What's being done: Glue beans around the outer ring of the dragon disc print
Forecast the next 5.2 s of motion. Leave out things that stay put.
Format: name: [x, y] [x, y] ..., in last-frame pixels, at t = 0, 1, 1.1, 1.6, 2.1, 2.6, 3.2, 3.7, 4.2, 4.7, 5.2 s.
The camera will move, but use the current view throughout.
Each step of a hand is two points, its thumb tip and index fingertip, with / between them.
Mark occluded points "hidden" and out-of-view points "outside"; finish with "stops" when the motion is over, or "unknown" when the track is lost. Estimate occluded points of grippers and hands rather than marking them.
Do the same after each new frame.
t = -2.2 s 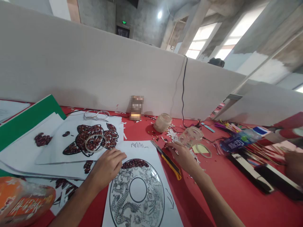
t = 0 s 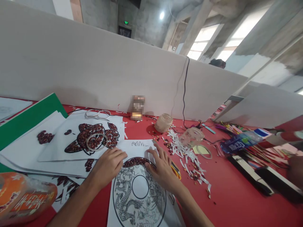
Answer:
dark red bean: hidden hidden hidden hidden hidden [160, 140] [145, 164] [145, 162] [144, 160] hidden hidden
right hand: [147, 162]/[147, 153] [160, 175]/[145, 162] [159, 174]/[145, 161] [157, 158]/[146, 154] [160, 140]/[160, 142] [163, 141]/[162, 142] [148, 165]/[145, 166] [148, 164]/[145, 165] [147, 162]/[143, 159] [150, 162]/[144, 156] [148, 171]/[142, 165]

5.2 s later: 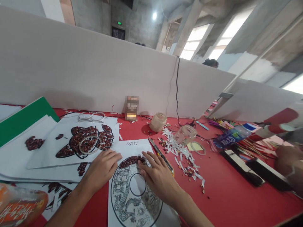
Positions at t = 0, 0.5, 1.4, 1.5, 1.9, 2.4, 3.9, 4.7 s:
right hand: [142, 171]/[137, 165] [164, 138]/[162, 141] [151, 158]/[147, 161] [152, 156]/[147, 155] [150, 157]/[146, 158] [149, 162]/[145, 164] [154, 169]/[144, 158] [164, 142]/[159, 140]

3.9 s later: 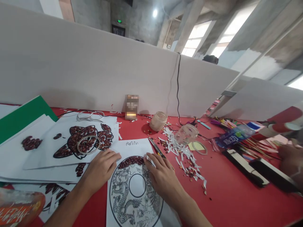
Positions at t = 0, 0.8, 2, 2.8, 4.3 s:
dark red bean: hidden hidden [159, 143] [155, 154] [146, 160]
right hand: [153, 169]/[144, 158] [164, 141]/[159, 139] [163, 144]/[160, 145] [158, 157]/[156, 157] [148, 159]/[146, 162]

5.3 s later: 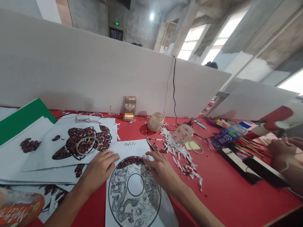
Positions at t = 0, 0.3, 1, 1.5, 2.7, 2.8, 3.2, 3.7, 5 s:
dark red bean: hidden hidden [155, 142] [142, 162] [142, 159] [142, 159] [143, 157] [142, 158] [142, 160]
right hand: [153, 162]/[143, 161] [159, 142]/[155, 143] [159, 142]/[158, 144] [145, 162]/[144, 166] [144, 161]/[145, 158] [144, 161]/[145, 159] [146, 157]/[143, 157] [146, 161]/[143, 159] [146, 161]/[143, 159]

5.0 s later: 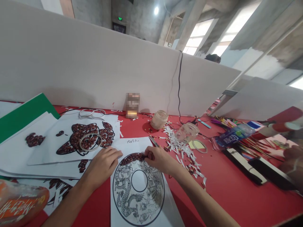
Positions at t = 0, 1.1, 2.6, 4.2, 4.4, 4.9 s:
dragon disc print sheet: [139, 180] [144, 176] [140, 180] [141, 175] stops
left hand: [116, 156]/[123, 155] [117, 158]/[124, 156] [123, 160]/[128, 150] unknown
right hand: [148, 159]/[145, 157] [174, 144]/[170, 144] unknown

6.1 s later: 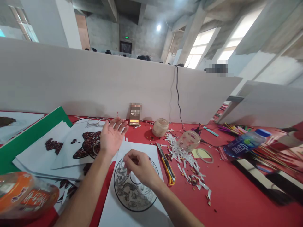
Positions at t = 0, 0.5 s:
left hand: [109, 119]/[119, 119] [113, 139]/[115, 132]
right hand: [125, 155]/[126, 161] [139, 146]/[136, 140]

